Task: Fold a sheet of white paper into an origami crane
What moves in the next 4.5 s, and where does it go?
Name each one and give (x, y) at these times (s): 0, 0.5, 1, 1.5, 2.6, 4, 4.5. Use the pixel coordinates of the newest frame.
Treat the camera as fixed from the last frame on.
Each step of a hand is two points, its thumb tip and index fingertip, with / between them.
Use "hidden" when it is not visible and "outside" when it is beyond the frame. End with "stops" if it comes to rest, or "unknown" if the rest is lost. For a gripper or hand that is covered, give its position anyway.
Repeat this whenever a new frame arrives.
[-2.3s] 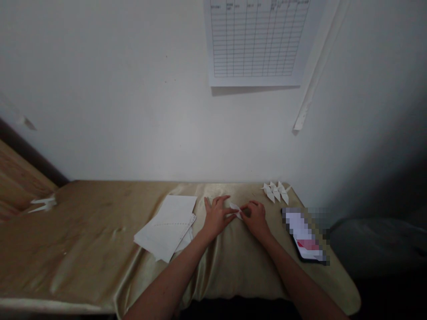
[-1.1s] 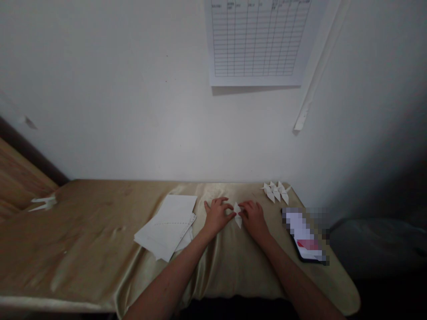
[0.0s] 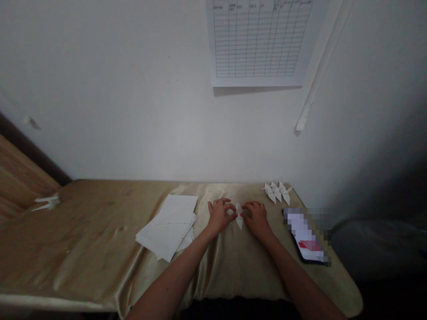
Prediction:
left hand: (236, 216)/(236, 212) (237, 220)/(237, 217) (236, 221)/(238, 219) (236, 222)/(237, 220) (237, 221)/(237, 217) (242, 216)/(242, 205) (241, 213)/(241, 209)
right hand: (243, 213)/(241, 209) (244, 215)/(240, 215) (245, 216)/(240, 218) (245, 218)/(240, 219) (241, 218)/(243, 219) (244, 207)/(242, 205) (243, 207)/(241, 205)

